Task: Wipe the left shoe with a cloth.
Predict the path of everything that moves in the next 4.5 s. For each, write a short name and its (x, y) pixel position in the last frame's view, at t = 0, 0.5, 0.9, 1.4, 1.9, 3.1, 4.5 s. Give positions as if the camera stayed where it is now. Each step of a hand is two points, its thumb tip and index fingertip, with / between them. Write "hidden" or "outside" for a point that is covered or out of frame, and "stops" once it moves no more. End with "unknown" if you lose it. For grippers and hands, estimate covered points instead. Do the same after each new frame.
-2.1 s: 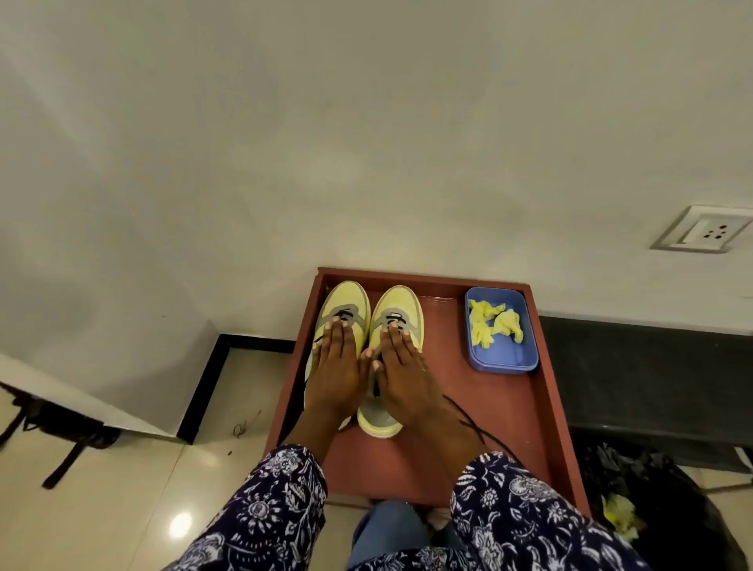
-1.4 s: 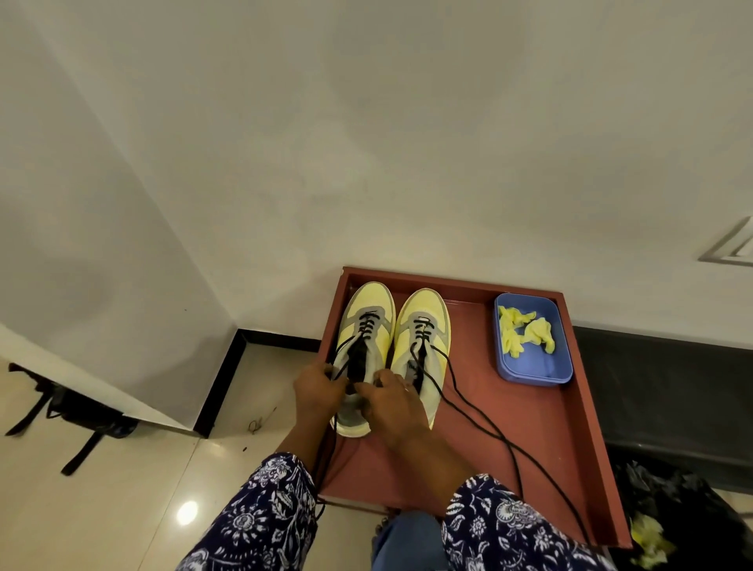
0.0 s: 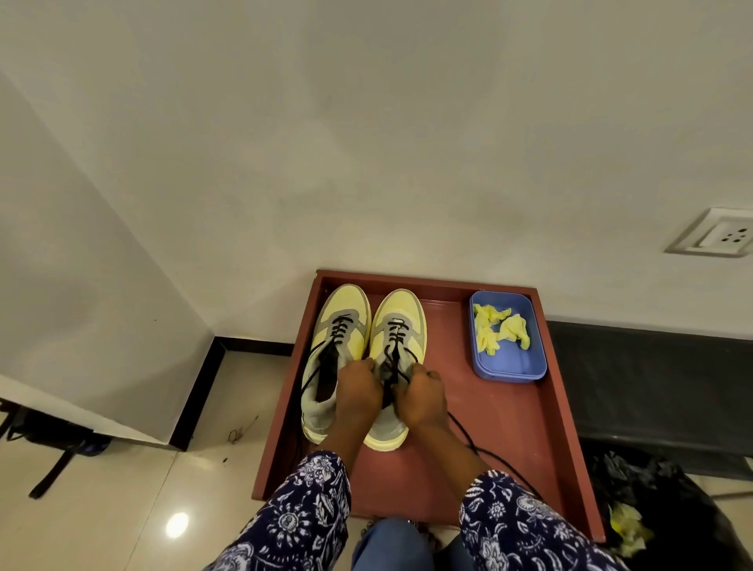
yellow and grey sneaker: (334, 358) (334, 358) (334, 358) (334, 358) (334, 358) (365, 368) (369, 368)
yellow and grey sneaker: (394, 364) (418, 367) (446, 371) stops
left hand: (375, 368)/(377, 372) (398, 374)/(403, 382) (425, 375)/(427, 370) (430, 376)/(435, 375) (399, 343)/(394, 332) (356, 389)/(351, 383) (483, 330)/(488, 313)
right hand: (403, 380)/(412, 371) (434, 386)/(436, 377) (465, 388)/(465, 383) (463, 388)/(465, 384) (427, 353)/(430, 342) (382, 395)/(382, 367) (514, 341)/(517, 329)

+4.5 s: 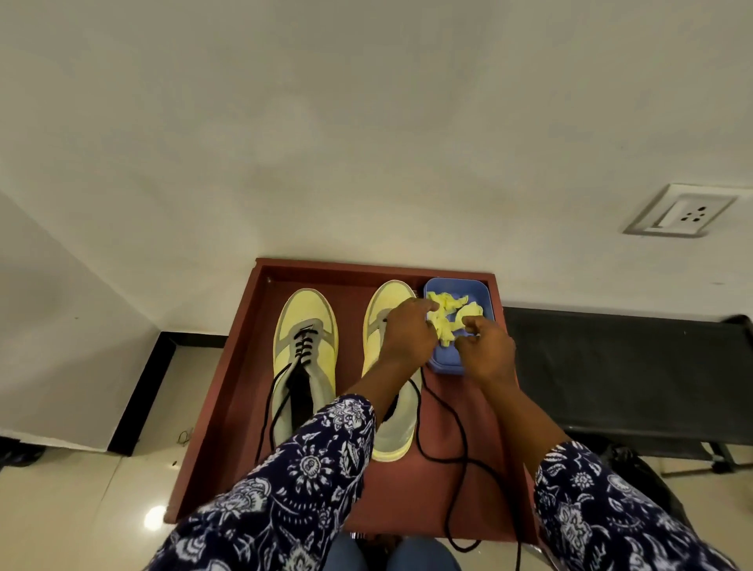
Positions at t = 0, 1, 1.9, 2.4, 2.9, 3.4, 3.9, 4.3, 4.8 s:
crumpled yellow cloth: (469, 314) (477, 300) (399, 332) (342, 374) (339, 426) (336, 440) (339, 435) (329, 453) (325, 398)
left hand: (424, 323)/(432, 303) (447, 315)/(452, 302) (388, 322)/(388, 339) (326, 361)/(339, 378) (319, 449)/(295, 447) (314, 438)/(310, 428) (311, 439)/(308, 430) (309, 436)/(305, 428) (287, 446)/(289, 438)
right hand: (461, 334)/(465, 319) (484, 308)/(485, 309) (402, 338)/(397, 320) (330, 386)/(332, 373) (334, 453)/(336, 429) (338, 453)/(338, 445) (334, 450)/(332, 437) (324, 470)/(321, 462) (325, 414)/(322, 392)

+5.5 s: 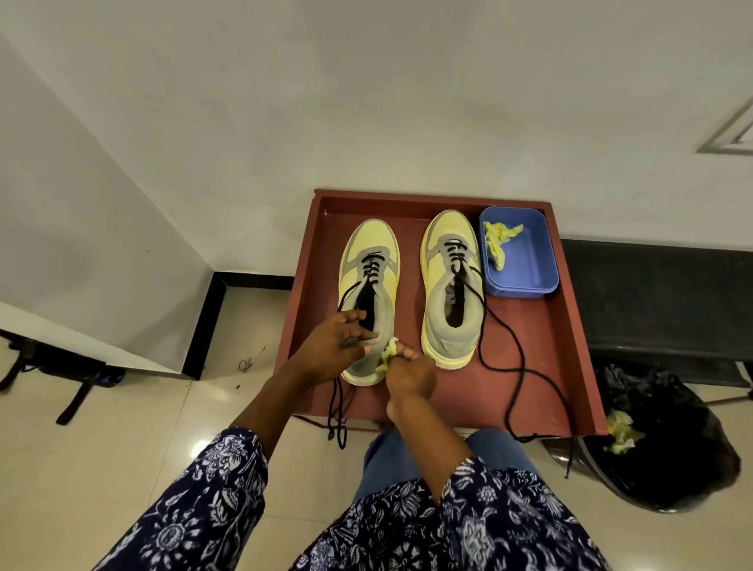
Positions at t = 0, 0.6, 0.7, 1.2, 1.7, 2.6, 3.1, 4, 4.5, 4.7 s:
yellow and grey sneaker: (368, 298) (369, 297) (368, 298) (368, 297) (367, 298) (368, 298) (364, 304) (365, 302) (364, 305) (363, 313)
crumpled yellow cloth: (389, 352) (384, 366) (378, 373) (392, 338) (384, 354) (386, 352) (385, 332) (386, 290) (382, 356) (384, 347)
left hand: (369, 348)/(375, 333) (369, 342)/(375, 330) (369, 343)/(375, 331) (368, 343)/(375, 331) (366, 341)/(374, 329) (366, 343)/(373, 330) (353, 351)/(361, 340) (368, 297)/(369, 290) (359, 299)/(368, 289) (354, 309)/(366, 299)
right hand: (395, 356)/(392, 340) (385, 371)/(379, 366) (376, 378)/(373, 375) (399, 335)/(392, 329) (383, 361)/(384, 341) (390, 362)/(385, 343) (391, 340)/(384, 322) (393, 300)/(387, 283) (384, 366)/(379, 346) (387, 361)/(380, 341)

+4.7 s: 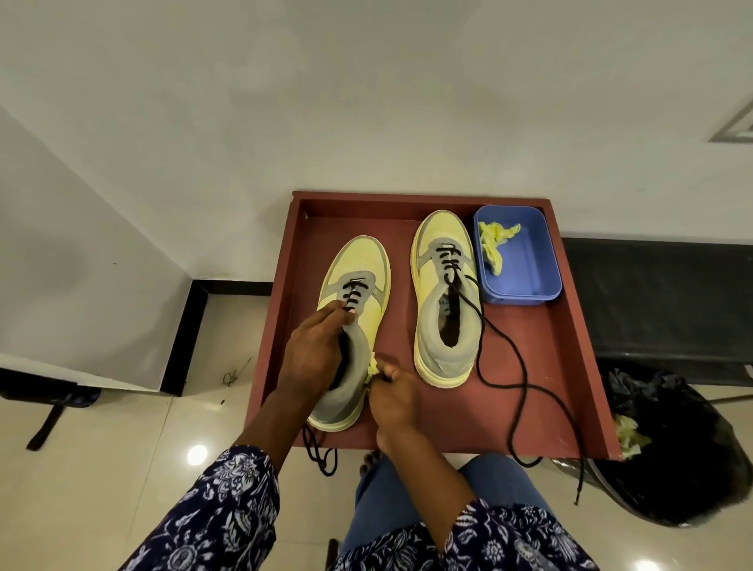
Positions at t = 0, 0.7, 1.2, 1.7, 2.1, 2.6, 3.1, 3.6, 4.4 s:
crumpled yellow cloth: (373, 366) (383, 298) (383, 300) (366, 320) (364, 337) (381, 293) (368, 246) (344, 248) (334, 263)
left hand: (338, 327)/(351, 315) (335, 336)/(349, 329) (333, 339)/(349, 326) (338, 336)/(348, 328) (332, 338)/(344, 326) stops
right hand: (376, 382)/(369, 359) (378, 314)/(377, 295) (390, 313)/(386, 295) (370, 343)/(358, 320) (369, 360)/(360, 336) (390, 301)/(388, 286) (380, 250)/(366, 248) (355, 255)/(343, 248) (346, 258)/(334, 261)

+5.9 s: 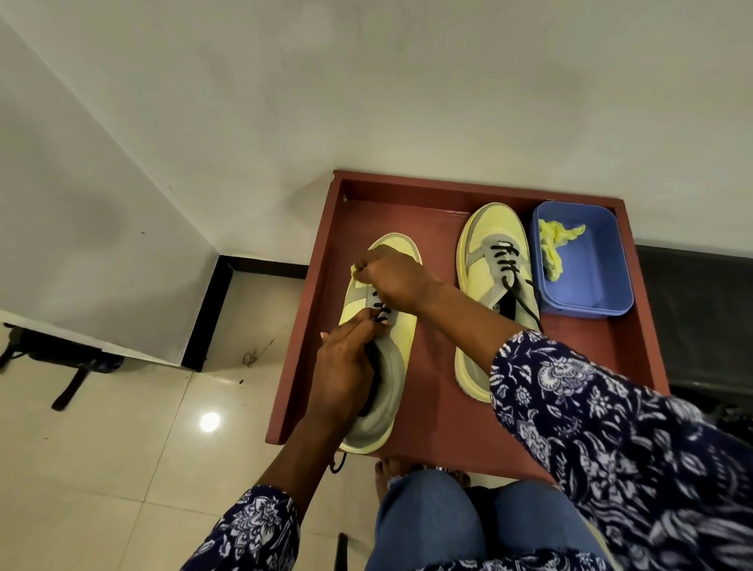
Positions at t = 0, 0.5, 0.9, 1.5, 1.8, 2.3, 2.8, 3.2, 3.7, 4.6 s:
yellow and grey sneaker: (376, 338) (377, 338) (380, 338) (380, 339) (379, 339) (380, 339) (379, 341) (381, 342) (370, 354) (379, 305)
crumpled yellow cloth: (356, 272) (384, 294) (407, 312) (423, 296) (422, 284) (411, 364) (406, 399) (438, 387) (497, 369) (479, 407)
left hand: (360, 338)/(380, 323) (364, 338)/(382, 325) (361, 339)/(381, 328) (363, 339)/(381, 327) (362, 339)/(382, 327) (359, 340)/(378, 327) (358, 339)/(378, 326) (363, 327)/(369, 311) (345, 306)/(359, 308) (332, 282)/(357, 278)
right hand: (370, 274)/(361, 270) (415, 278)/(405, 255) (405, 330)/(401, 299) (423, 306)/(415, 293) (421, 297)/(419, 275) (407, 384)/(403, 349) (403, 413)/(380, 400) (443, 395)/(431, 368) (500, 376)/(493, 345) (474, 417)/(463, 383)

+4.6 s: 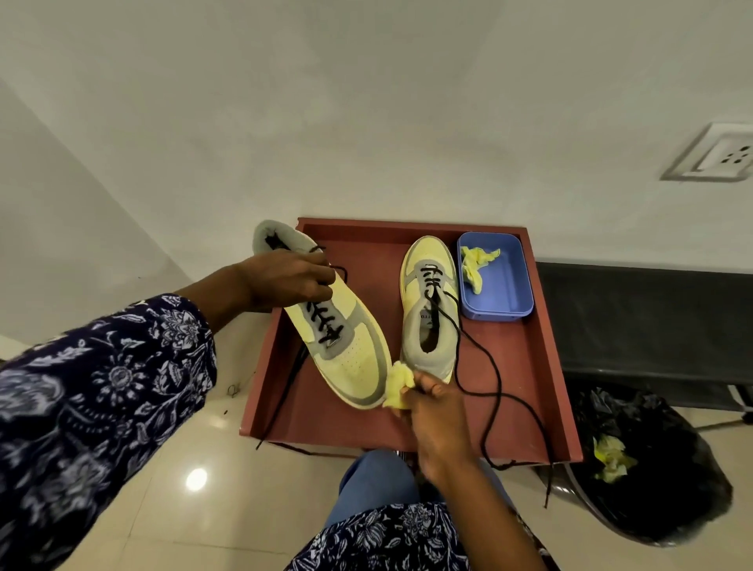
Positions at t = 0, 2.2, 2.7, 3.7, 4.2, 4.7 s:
yellow and grey sneaker: (326, 316) (335, 329) stops
crumpled yellow cloth: (399, 384) (306, 417) (333, 425) (361, 341) (364, 312) (362, 377)
left hand: (289, 299)/(306, 295) (341, 352)/(319, 332) stops
right hand: (397, 393)/(386, 367) (303, 465)/(307, 444) (352, 445)/(340, 430) (374, 348)/(370, 331) (374, 325)/(366, 310) (369, 390)/(360, 371)

